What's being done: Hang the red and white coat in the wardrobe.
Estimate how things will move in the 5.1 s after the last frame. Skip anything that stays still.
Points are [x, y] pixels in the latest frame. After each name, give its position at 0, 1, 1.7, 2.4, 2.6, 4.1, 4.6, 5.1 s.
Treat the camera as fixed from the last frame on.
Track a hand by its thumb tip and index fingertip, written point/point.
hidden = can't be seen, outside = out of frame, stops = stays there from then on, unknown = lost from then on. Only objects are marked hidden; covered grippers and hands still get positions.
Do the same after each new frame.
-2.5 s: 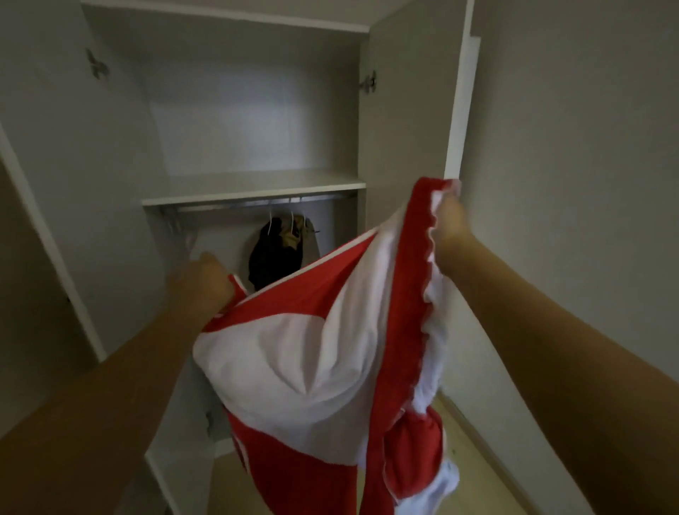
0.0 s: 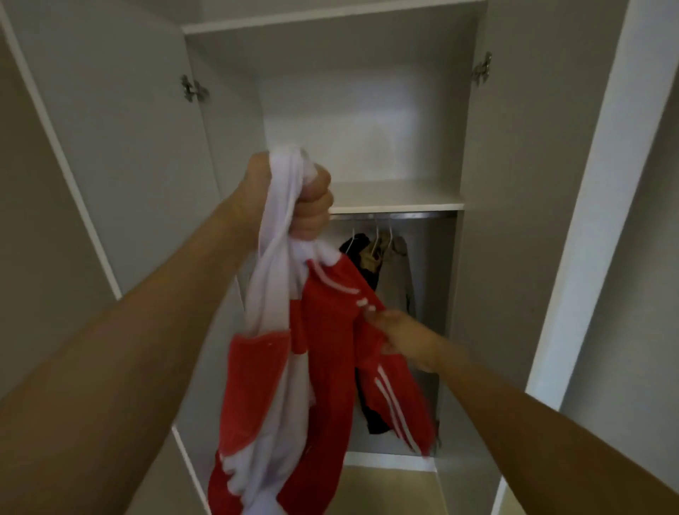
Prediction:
red and white zip jacket: [308, 361] [347, 339] [323, 343] [317, 324] [306, 313] [295, 275] [294, 280] [319, 296]
left hand: [315, 166]/[296, 191] [307, 199]/[316, 197] [213, 238]/[214, 237] [227, 242]/[233, 237] [235, 228]/[244, 223] unknown
right hand: [364, 309]/[356, 327] [363, 318]/[354, 314] [376, 246]/[381, 249] [391, 223]/[399, 215] [385, 220]/[387, 226] [302, 238]/[302, 241] [307, 244]/[303, 246] [317, 238]/[317, 242]

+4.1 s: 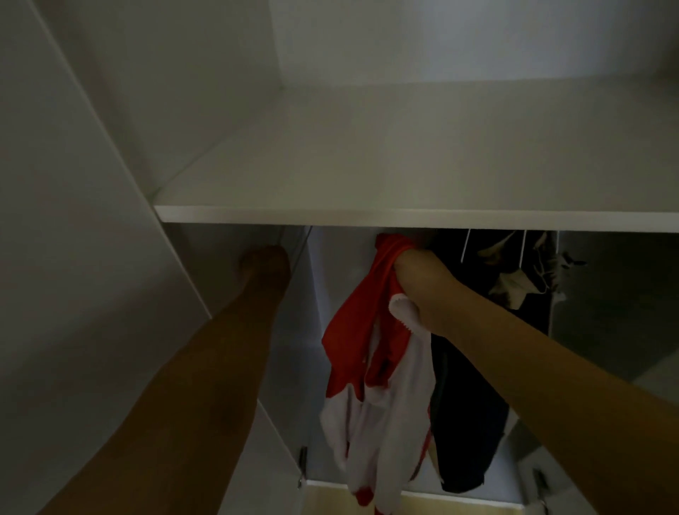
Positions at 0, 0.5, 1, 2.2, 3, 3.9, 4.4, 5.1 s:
red and white zip jacket: [377, 366] [375, 381] [464, 462] outside outside outside outside outside
pink wire hanger: hidden [291, 261] outside outside hidden outside outside [301, 381]
right hand: [390, 262]/[382, 261] [403, 278]/[389, 280] [458, 294]/[444, 289] [600, 335]/[563, 331] unknown

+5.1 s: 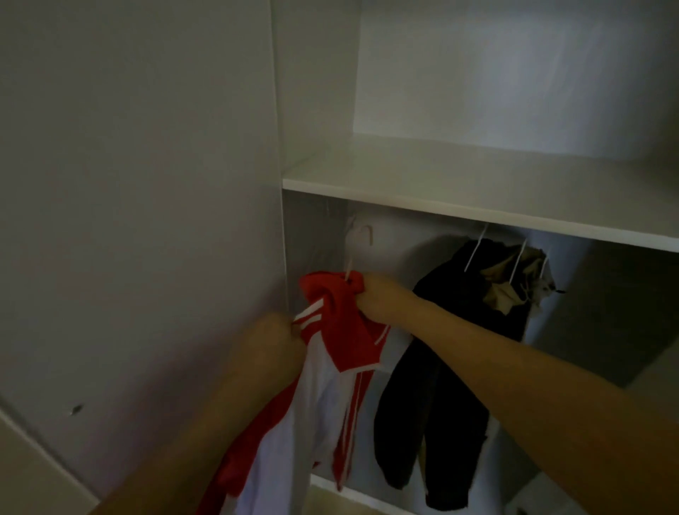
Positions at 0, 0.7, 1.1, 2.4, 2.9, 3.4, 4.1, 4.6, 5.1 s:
red and white zip jacket: [308, 393] [379, 300] [378, 307] [368, 293] [367, 299] [366, 305] [353, 327] [352, 349] [345, 361]
pink wire hanger: [350, 265] [397, 214] [401, 216] [397, 219] hidden hidden hidden hidden hidden
left hand: [296, 320]/[292, 333] [371, 248]/[370, 258] [377, 251]/[368, 254] [375, 294]/[375, 300] unknown
right hand: [350, 294]/[353, 308] [404, 239]/[400, 236] [405, 249]/[401, 252] [389, 355]/[383, 355] unknown

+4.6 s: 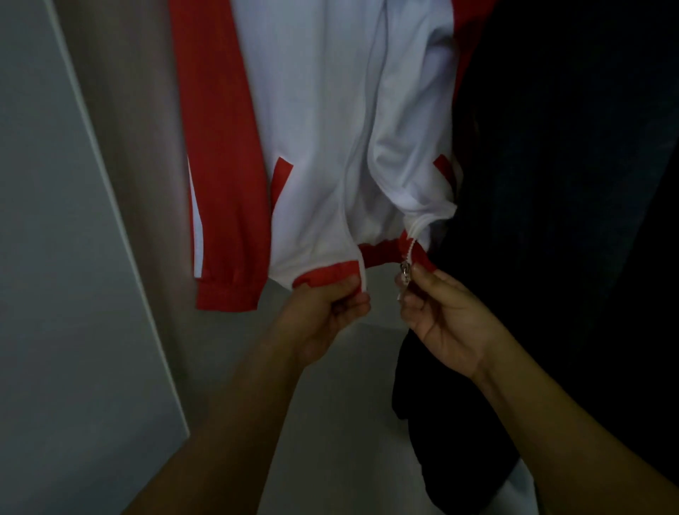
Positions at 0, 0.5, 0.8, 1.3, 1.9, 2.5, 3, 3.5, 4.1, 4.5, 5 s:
red and white zip jacket: [324, 143] [302, 142] [303, 135] [301, 137] [304, 131] [313, 115] [314, 115] [311, 110] [310, 116] [329, 84] [349, 35]
left hand: [357, 281]/[357, 277] [371, 250]/[374, 245] [371, 244]/[376, 243] [365, 248]/[364, 244] [347, 261]/[353, 281] [389, 274]/[363, 261] [382, 263]/[371, 272] [384, 237]/[386, 253] [362, 228]/[363, 242] [387, 140]/[386, 141] [409, 21]/[401, 33]
right hand: [407, 269]/[402, 267] [386, 272]/[376, 258] [387, 269]/[376, 256] [382, 270]/[372, 260] [375, 257]/[374, 250] [387, 250]/[376, 241] [407, 249]/[382, 243] [390, 269]/[382, 275] [399, 273]/[387, 265] [362, 271]/[380, 262] [389, 166]/[395, 183]

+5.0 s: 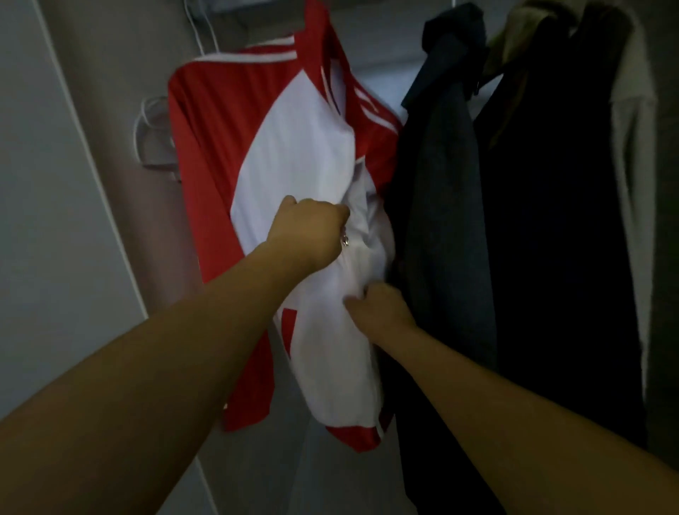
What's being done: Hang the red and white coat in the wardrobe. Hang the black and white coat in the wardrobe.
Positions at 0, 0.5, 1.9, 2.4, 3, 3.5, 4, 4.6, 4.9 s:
red and white zip jacket: [302, 228] [300, 231] [305, 195] [373, 188] [418, 153] outside hidden hidden hidden
left hand: [336, 219]/[333, 222] [346, 162]/[349, 161] [266, 83]/[258, 84] [382, 25]/[382, 45] [426, 42]/[432, 30] outside unknown
right hand: [348, 296]/[356, 303] [350, 224]/[361, 226] [361, 123]/[350, 128] [383, 154]/[382, 145] [509, 50]/[504, 84] outside unknown

